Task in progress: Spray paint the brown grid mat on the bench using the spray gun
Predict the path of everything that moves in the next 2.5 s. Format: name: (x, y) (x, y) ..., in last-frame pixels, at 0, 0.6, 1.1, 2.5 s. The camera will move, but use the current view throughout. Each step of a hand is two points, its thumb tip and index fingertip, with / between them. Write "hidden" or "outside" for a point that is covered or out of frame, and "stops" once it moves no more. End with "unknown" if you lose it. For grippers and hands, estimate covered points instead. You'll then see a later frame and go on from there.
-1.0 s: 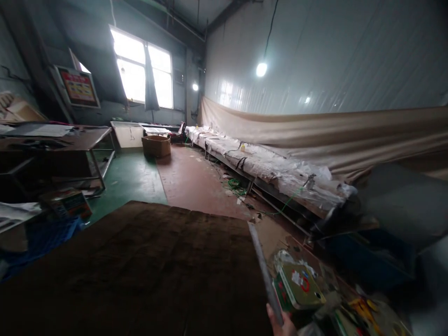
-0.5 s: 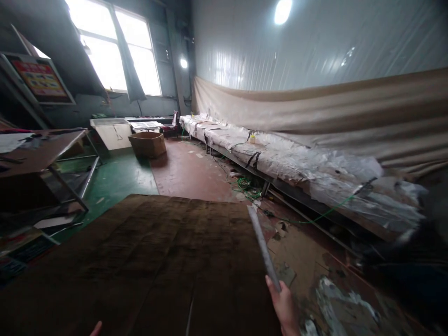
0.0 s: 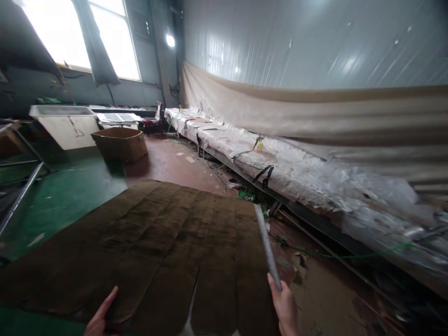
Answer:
brown grid mat on backing board: (171, 245) (192, 160) (207, 143) (233, 138)
left hand: (115, 297)/(112, 290) (174, 169)/(170, 169) (194, 146)/(192, 147) (220, 140)/(221, 142)
right hand: (269, 276)/(269, 290) (236, 178)/(237, 187) (233, 155)/(233, 162) unknown

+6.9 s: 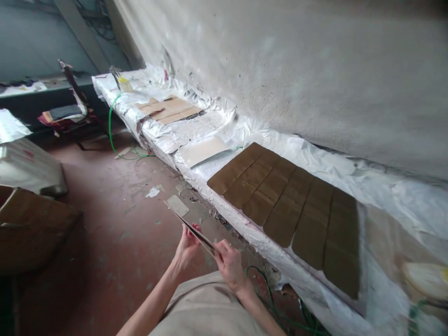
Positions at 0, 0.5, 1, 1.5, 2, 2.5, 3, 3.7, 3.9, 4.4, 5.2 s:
beige rounded rectangular card: (199, 236) (228, 197) (225, 201) (218, 198) (212, 194) (225, 196) (232, 200) stops
beige rounded rectangular card: (189, 227) (163, 198) (179, 171) (190, 151) stops
right hand: (214, 252)/(208, 249) (251, 213)/(249, 217) (246, 215)/(246, 214) unknown

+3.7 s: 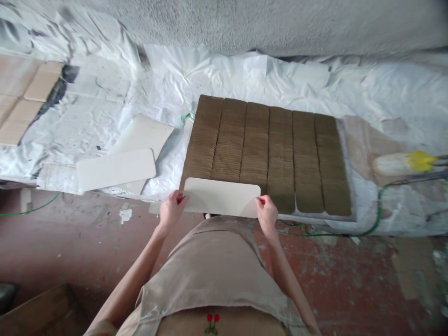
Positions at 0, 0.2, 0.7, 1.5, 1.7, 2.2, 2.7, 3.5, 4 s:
left hand: (186, 197)/(183, 196) (186, 197)/(183, 197) (188, 197)/(185, 196) (190, 196)/(186, 197) (190, 196)/(186, 197) (190, 195)/(186, 197) (190, 194)/(186, 195) (182, 191)/(178, 193) (131, 180)/(126, 190)
right hand: (258, 198)/(258, 200) (258, 197)/(258, 198) (259, 196)/(260, 197) (258, 197)/(260, 198) (258, 197)/(260, 198) (258, 196)/(260, 197) (257, 196)/(260, 196) (260, 194)/(263, 194) (229, 188)/(229, 189)

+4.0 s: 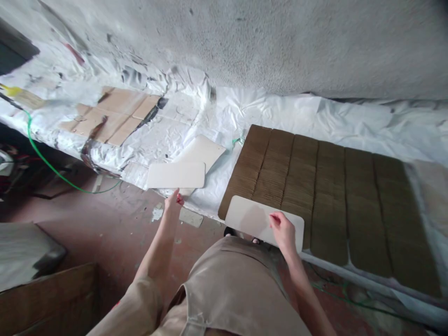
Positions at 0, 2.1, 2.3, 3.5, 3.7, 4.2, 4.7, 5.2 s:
beige rounded rectangular card: (176, 175) (209, 212) (288, 250) (361, 263) (362, 263) (372, 267) (379, 266) (383, 267)
left hand: (181, 187)/(176, 194) (191, 212)/(188, 201) (241, 234)/(235, 227) (299, 243)/(295, 243) (300, 243)/(296, 243) (308, 245)/(303, 245) (315, 245)/(310, 246) (320, 247)/(315, 247)
right hand: (269, 216)/(268, 216) (258, 228)/(258, 228) (329, 276)/(326, 278) (410, 285)/(395, 278) (411, 285)/(395, 278) (423, 290)/(408, 283) (429, 290)/(417, 283) (428, 289)/(421, 284)

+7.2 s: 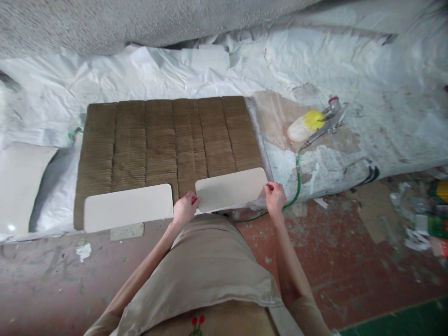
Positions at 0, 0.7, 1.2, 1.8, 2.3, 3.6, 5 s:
beige rounded rectangular card: (232, 189) (231, 189) (230, 190) (231, 192) (232, 201) (244, 191) (242, 205)
left hand: (199, 199)/(197, 202) (199, 198)/(196, 200) (201, 198)/(197, 200) (203, 203)/(200, 206) (199, 213)/(197, 216) (219, 200)/(213, 198) (204, 191)/(209, 193)
right hand: (268, 186)/(268, 184) (266, 184)/(268, 185) (254, 175)/(252, 169) (258, 170)/(252, 168) (262, 166)/(256, 163) (276, 182)/(279, 186) (282, 200)/(278, 198)

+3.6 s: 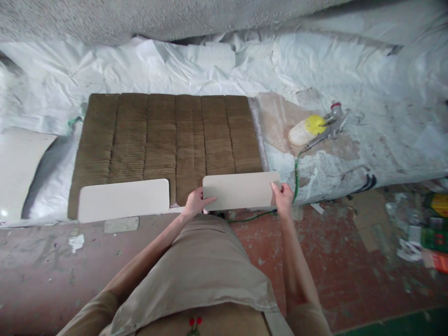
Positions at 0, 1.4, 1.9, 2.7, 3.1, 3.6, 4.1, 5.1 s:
beige rounded rectangular card: (242, 190) (238, 205) (241, 191) (236, 189) (234, 189) stops
left hand: (216, 198)/(210, 196) (202, 188)/(206, 190) (209, 191)/(203, 198) (205, 190)/(198, 198) (202, 190)/(196, 197) (201, 190)/(194, 197) stops
right hand: (274, 184)/(276, 188) (279, 202)/(275, 200) (275, 185)/(277, 184) (270, 179)/(270, 180) (268, 179)/(269, 179) stops

